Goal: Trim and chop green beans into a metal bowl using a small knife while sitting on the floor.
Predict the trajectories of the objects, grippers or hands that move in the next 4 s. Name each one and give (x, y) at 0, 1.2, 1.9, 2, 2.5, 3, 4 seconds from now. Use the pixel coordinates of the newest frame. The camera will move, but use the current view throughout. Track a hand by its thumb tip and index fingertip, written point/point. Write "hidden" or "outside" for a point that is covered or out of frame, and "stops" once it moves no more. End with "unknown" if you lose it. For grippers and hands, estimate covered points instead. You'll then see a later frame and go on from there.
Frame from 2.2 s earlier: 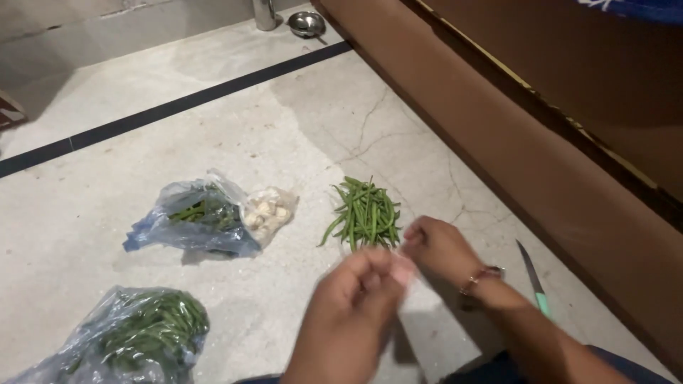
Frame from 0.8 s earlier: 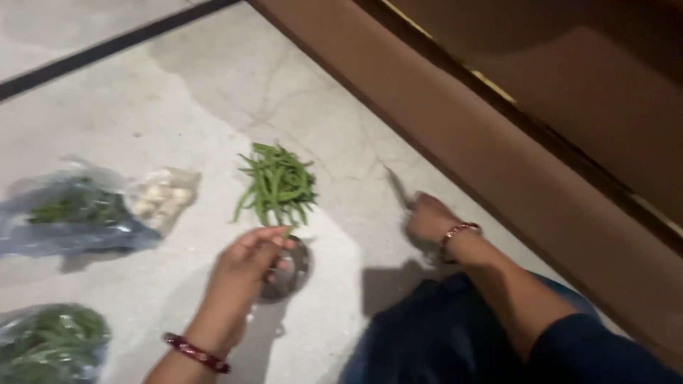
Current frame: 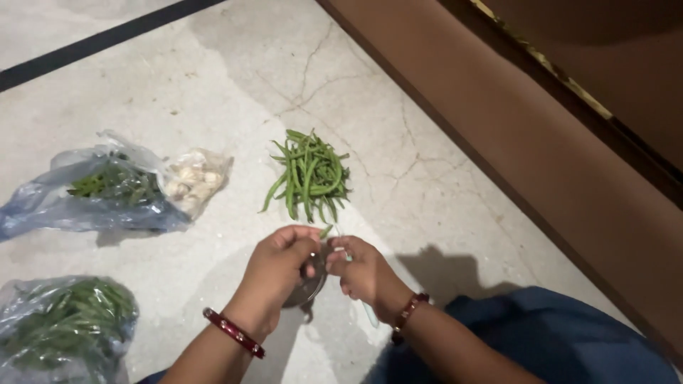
small knife with mint-green handle: (350, 265) (332, 257) (331, 274) (332, 276) (301, 278) (298, 278) (296, 270)
straight green bean: (322, 236) hidden (311, 269) (305, 281) (307, 272) (308, 269) (267, 247)
left hand: (315, 242)/(321, 236) (330, 271)/(334, 273) (314, 257)/(322, 258) (308, 256)/(317, 253) (301, 254)/(306, 246) (294, 253)/(304, 251) (262, 233)/(263, 227)
right hand: (332, 260)/(333, 244) (342, 266)/(341, 289) (340, 262)/(339, 283) (338, 268)/(336, 285) (310, 290)/(314, 282) (309, 281)/(312, 269) (307, 269)/(327, 276)

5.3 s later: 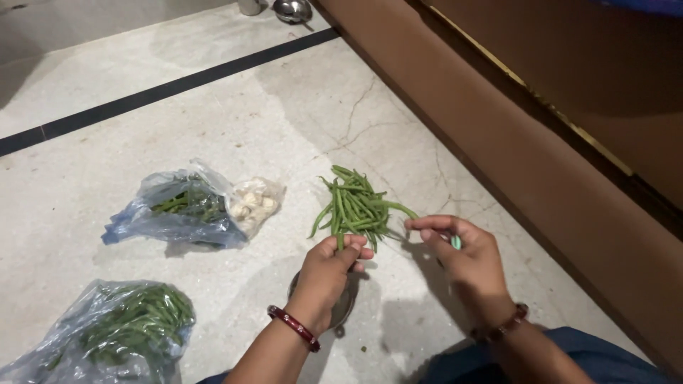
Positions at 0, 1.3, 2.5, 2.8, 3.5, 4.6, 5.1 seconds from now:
small knife with mint-green handle: (446, 239) (396, 256) (381, 290) (387, 279) (383, 274) hidden hidden
straight green bean: (340, 245) hidden (343, 276) (343, 276) (332, 265) (266, 236) (280, 246)
long curved green bean: (395, 207) (367, 304) (359, 287) (356, 281) (343, 265) (276, 232) (287, 240)
thin green bean string: hidden hidden (354, 343) (355, 329) (353, 331) (339, 326) (339, 326)
left hand: (356, 248)/(364, 246) (393, 273)/(393, 278) (354, 247)/(358, 250) (351, 250)/(356, 252) (335, 244)/(339, 246) (261, 202)/(263, 204) (268, 209)/(271, 213)
right hand: (422, 237)/(412, 231) (403, 269)/(400, 281) (380, 313)/(384, 298) (387, 295)/(394, 292) (388, 287)/(394, 296) unknown

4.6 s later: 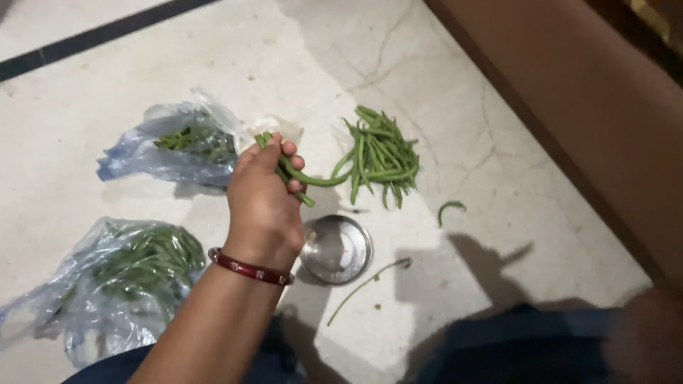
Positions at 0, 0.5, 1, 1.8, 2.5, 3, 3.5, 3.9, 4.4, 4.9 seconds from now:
small knife with mint-green handle: hidden hidden hidden (419, 214) (427, 251) (425, 245) (529, 245) (381, 251) (410, 228) (381, 230)
small steel bowl: (335, 250) (335, 250) (335, 250) (375, 244) (388, 243) (408, 220) (505, 179) (370, 233) (378, 225) (378, 225)
straight green bean: (286, 179) (304, 193) (316, 190) (330, 198) (318, 252) (313, 224) (329, 223) (312, 206) (329, 229) (330, 233)
long curved green bean: (299, 176) (312, 188) (327, 186) (335, 218) (345, 248) (326, 221) (338, 225) (315, 227) (352, 230) (352, 234)
left hand: (281, 137)/(285, 140) (291, 148)/(295, 153) (304, 152)/(307, 155) (341, 177)/(348, 182) (350, 251)/(353, 251) (330, 207)/(338, 210) (348, 198)/(355, 201) (323, 192)/(330, 198) (346, 230)/(349, 229) (353, 231)/(356, 234)

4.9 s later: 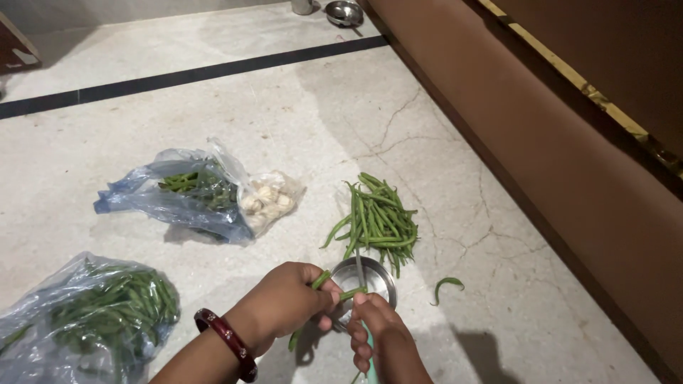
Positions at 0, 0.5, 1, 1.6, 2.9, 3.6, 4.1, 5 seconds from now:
small knife with mint-green handle: (364, 299) (355, 295) (355, 295) (352, 301) (352, 314) (353, 312) (392, 288) (413, 300)
straight green bean: (309, 299) (312, 303) (316, 302) (316, 303) (307, 297) (309, 318) (284, 287) (300, 296)
long curved green bean: (333, 302) (331, 309) (334, 308) (334, 311) (318, 312) (324, 326) (302, 287) (314, 293)
left hand: (334, 298)/(337, 301) (340, 304)/(341, 306) (345, 302)/(346, 307) (341, 308)/(342, 312) (327, 300)/(330, 293) (339, 315)/(339, 313) (311, 280)/(314, 278) (315, 276)/(320, 281)
right hand: (357, 298)/(356, 313) (355, 303)/(353, 322) (356, 304)/(353, 328) (354, 309)/(339, 323) (348, 326)/(343, 339) (356, 317)/(329, 316) (365, 308)/(365, 300) (382, 280)/(381, 271)

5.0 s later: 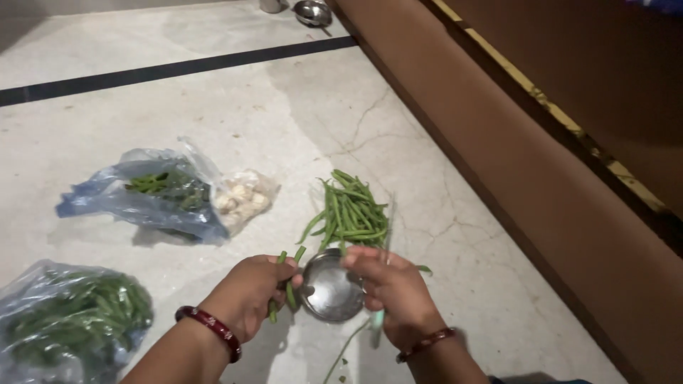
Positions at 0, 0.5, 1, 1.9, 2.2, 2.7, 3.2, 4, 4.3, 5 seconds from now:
small knife with mint-green handle: (382, 283) (402, 281) (400, 288) (377, 292) (356, 286) (347, 285) (345, 287) (343, 293) (389, 295) (372, 289)
straight green bean: (276, 286) (295, 290) (301, 294) (305, 297) (301, 290) (301, 295) (302, 300) (292, 303) (290, 305) (309, 287)
long curved green bean: (290, 282) (310, 285) (317, 290) (315, 302) (307, 299) (305, 306) (305, 309) (297, 311) (302, 311) (326, 303)
left hand: (291, 266)/(295, 270) (315, 274)/(317, 275) (324, 277)/(324, 277) (337, 287)/(333, 293) (337, 289)/(336, 290) (339, 296)/(338, 297) (337, 295)/(335, 300) (326, 300)/(323, 307) (313, 287)/(317, 301) (332, 302)/(330, 295)
right hand: (354, 265)/(353, 258) (377, 272)/(377, 274) (371, 282)/(374, 287) (348, 300)/(353, 293) (348, 303)/(347, 302) (346, 299)/(347, 313) (345, 297)/(328, 306) (347, 296)/(350, 329) (391, 278)/(379, 306) (344, 303)/(348, 299)

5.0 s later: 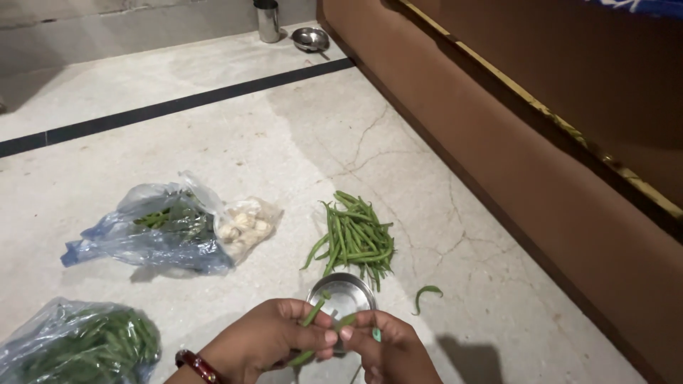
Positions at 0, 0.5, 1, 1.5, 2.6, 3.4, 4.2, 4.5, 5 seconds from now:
small knife with mint-green handle: (374, 318) (348, 311) (341, 317) (343, 317) (336, 318) (348, 315) (344, 317) stops
right hand: (344, 335)/(350, 330) (345, 329)/(344, 343) (344, 333)/(347, 349) (346, 331)/(348, 352) (346, 332)/(347, 357) (354, 325)/(359, 357) (350, 324)/(351, 356) (349, 323)/(354, 357) (345, 325)/(342, 352)

